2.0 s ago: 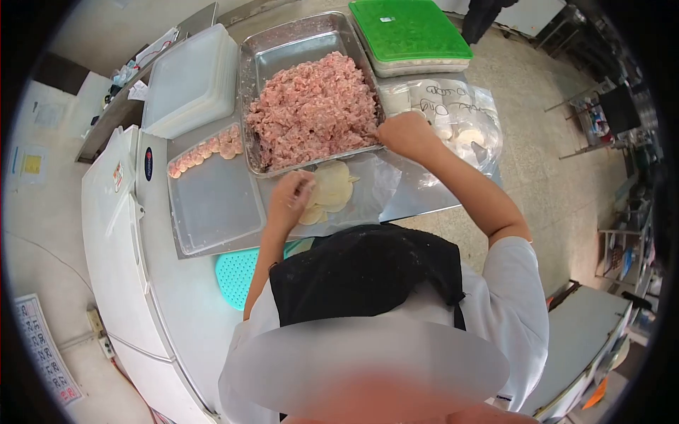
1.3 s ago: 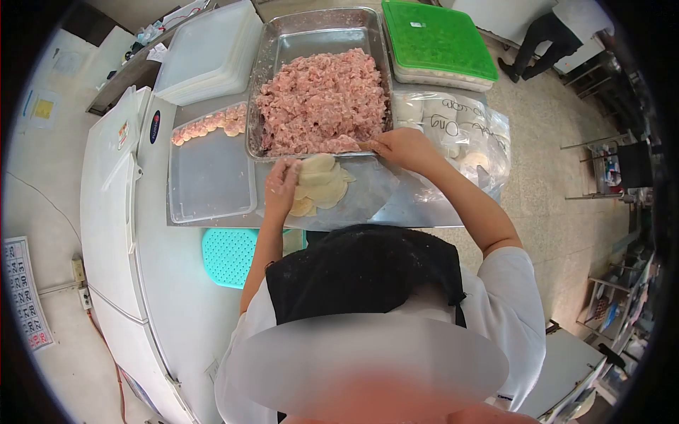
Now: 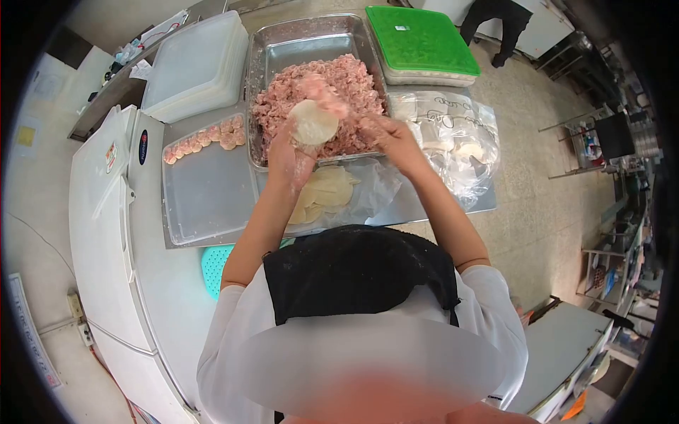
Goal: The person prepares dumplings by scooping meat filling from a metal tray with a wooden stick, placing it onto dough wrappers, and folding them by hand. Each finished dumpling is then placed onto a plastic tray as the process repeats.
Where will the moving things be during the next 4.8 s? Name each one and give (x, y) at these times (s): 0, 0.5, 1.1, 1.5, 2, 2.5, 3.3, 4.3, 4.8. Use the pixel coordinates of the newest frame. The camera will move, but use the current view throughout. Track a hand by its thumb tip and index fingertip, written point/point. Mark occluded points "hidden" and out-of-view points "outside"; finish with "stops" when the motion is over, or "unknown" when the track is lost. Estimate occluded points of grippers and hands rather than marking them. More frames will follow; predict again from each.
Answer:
wooden stick: (355, 120) (363, 123) (368, 106) (362, 101) (364, 111) (359, 138) (233, 157) (361, 171) (378, 127)
dumpling wrapper / dumpling: (313, 123) (306, 120) (317, 111) (306, 115) (300, 121) (275, 126) (222, 147) stops
left hand: (292, 117)/(304, 106) (275, 111)/(307, 95) (337, 113)/(323, 75) (333, 120)/(325, 110) (325, 129)/(306, 98) (286, 142)/(274, 114) (225, 163)/(220, 132) (221, 149)/(202, 125) (304, 199)/(300, 185)
right hand: (364, 126)/(355, 124) (398, 133)/(393, 128) (393, 111)/(381, 114) (390, 114)/(381, 106) (399, 125)/(389, 122) (366, 144)/(364, 136) (262, 180)/(262, 159) (370, 198)/(369, 189) (394, 127)/(401, 127)

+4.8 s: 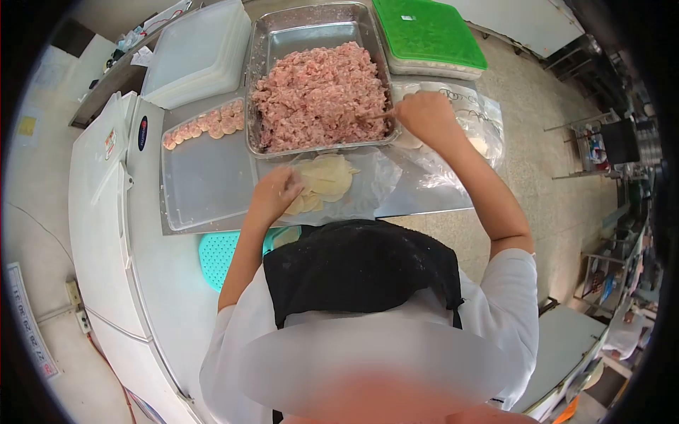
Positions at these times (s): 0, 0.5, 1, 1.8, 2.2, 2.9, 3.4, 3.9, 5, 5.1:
wooden stick: (380, 116) (364, 123) (370, 136) (324, 119) (329, 113) (385, 93) (372, 108) (386, 115) (328, 150) (324, 139)
dumpling wrapper / dumpling: hidden (328, 176) (287, 166) (283, 108) (290, 96) (327, 94) (336, 107) (313, 108) (200, 140) (202, 135)
left hand: (302, 187)/(298, 172) (315, 169)/(312, 163) (275, 155)/(287, 147) (257, 82)/(295, 72) (266, 71)/(296, 64) (349, 102)/(342, 90) (354, 120)/(349, 91) (328, 125)/(317, 102) (205, 144)/(191, 128) (207, 139)/(193, 121)
right hand: (396, 116)/(403, 117) (387, 124)/(390, 124) (377, 136)/(390, 136) (356, 143)/(353, 137) (364, 136)/(363, 124) (414, 119)/(406, 108) (409, 129)/(396, 115) (409, 123)/(408, 120) (341, 180)/(344, 171) (342, 176)/(344, 172)

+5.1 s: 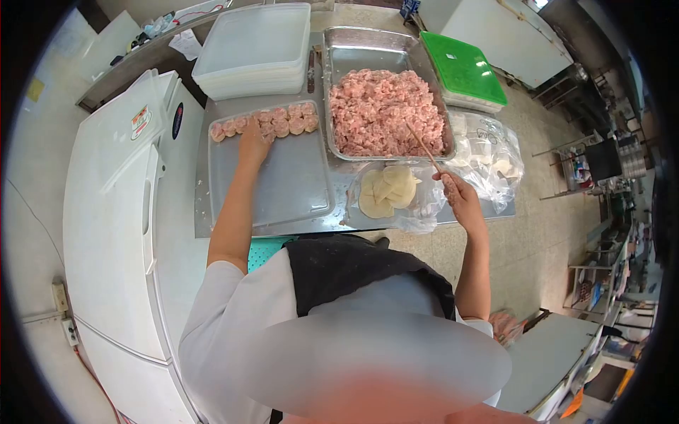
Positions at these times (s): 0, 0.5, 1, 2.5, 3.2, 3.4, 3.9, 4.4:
wooden stick: (424, 148) (439, 145) (433, 150) (423, 120) (467, 120) (449, 116) (439, 124) (430, 141)
dumpling wrapper / dumpling: hidden hidden (407, 181) (374, 106) (437, 104) (422, 114) (401, 125) (384, 138)
left hand: (272, 135)/(257, 114) (381, 168)/(378, 155) (402, 175)/(400, 173) (339, 87)/(378, 84) (448, 107)/(435, 79) (435, 130)/(433, 103) (418, 135)/(400, 114) (406, 150)/(394, 129)
right hand: (442, 179)/(437, 177) (452, 152)/(454, 153) (446, 157)/(446, 159) (445, 137)/(442, 130) (483, 120)/(471, 120) (477, 131)/(465, 126) (461, 133)/(456, 126) (457, 153)/(451, 142)

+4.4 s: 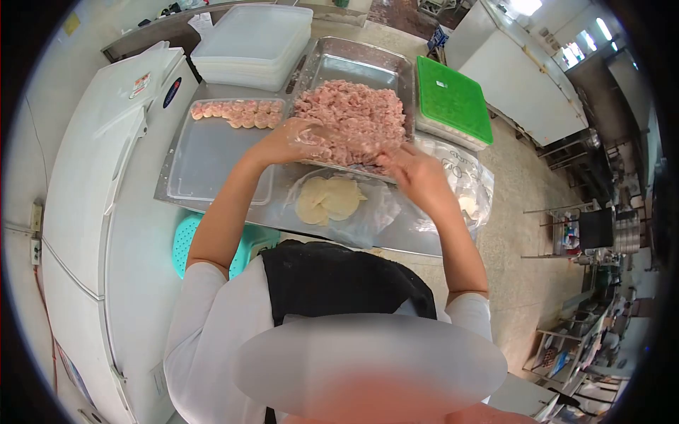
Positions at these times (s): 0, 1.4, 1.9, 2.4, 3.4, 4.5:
wooden stick: (355, 149) (404, 164) (400, 158) (391, 164) (360, 128) (389, 137)
dumpling wrapper / dumpling: (309, 139) (225, 120) stops
dumpling wrapper / dumpling: hidden hidden (341, 192) (342, 175) (339, 112) (350, 127)
left hand: (326, 154)/(324, 133) (280, 152)/(281, 138) (332, 185)/(330, 180) (335, 163)/(338, 160) (307, 87)/(344, 90) (365, 140)/(356, 126)
right hand: (384, 167)/(381, 155) (429, 168)/(435, 174) (416, 155)/(416, 156) (404, 161)/(410, 163) (388, 155)/(385, 143) (406, 154)/(401, 142)

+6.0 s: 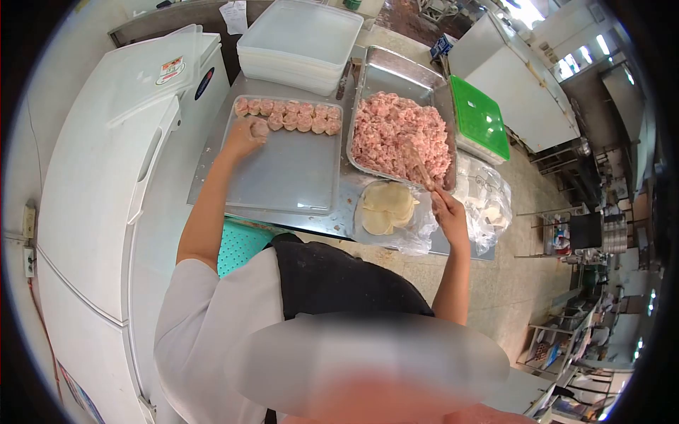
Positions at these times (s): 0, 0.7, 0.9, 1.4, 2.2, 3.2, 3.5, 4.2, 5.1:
wooden stick: (423, 172) (431, 183) (440, 183) (433, 164) (429, 171) (440, 155) (452, 155) (457, 142) (445, 153)
dumpling wrapper / dumpling: hidden hidden (401, 199) (406, 198) (391, 197) (421, 143) (423, 137) (410, 137) (393, 140)
left hand: (270, 140)/(260, 125) (371, 186)/(373, 170) (393, 205)/(394, 197) (408, 199)/(404, 194) (399, 193)/(400, 191) (405, 119)/(429, 118) (414, 118)/(422, 117) (425, 149)/(413, 131) (402, 152)/(395, 136)
right hand: (434, 195)/(428, 191) (449, 189)/(450, 192) (461, 183)/(463, 185) (451, 172)/(452, 174) (441, 173)/(444, 179) (463, 174)/(459, 163) (474, 169)/(469, 156) (478, 159)/(473, 146) (467, 175)/(462, 164)

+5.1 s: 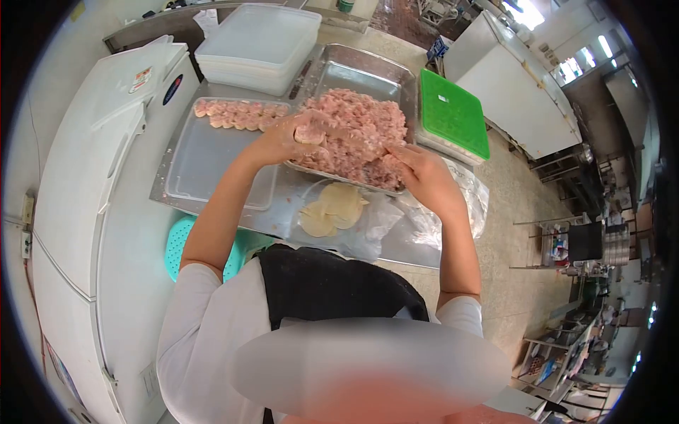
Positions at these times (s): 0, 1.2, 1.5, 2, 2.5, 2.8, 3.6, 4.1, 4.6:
wooden stick: (363, 142) (404, 175) (406, 172) (389, 184) (393, 178) (380, 183) (378, 174) (383, 156) (362, 144)
dumpling wrapper / dumpling: (309, 132) (205, 119) stops
dumpling wrapper / dumpling: hidden (338, 198) (349, 205) (342, 186) (345, 172) (351, 184) (340, 192) (344, 155) (343, 118)
left hand: (317, 145)/(313, 129) (295, 175)/(301, 154) (336, 205)/(339, 194) (332, 181)/(330, 177) (341, 169)/(345, 165) (351, 180)/(355, 179) (339, 187)/(338, 187) (341, 147)/(348, 145) (317, 91)/(349, 99)
right hand: (392, 167)/(388, 155) (405, 191)/(407, 196) (425, 181)/(431, 185) (401, 194)/(404, 195) (400, 179)/(408, 186) (391, 185)/(393, 193) (396, 179)/(400, 181) (390, 165)/(385, 172) (383, 167)/(383, 155)

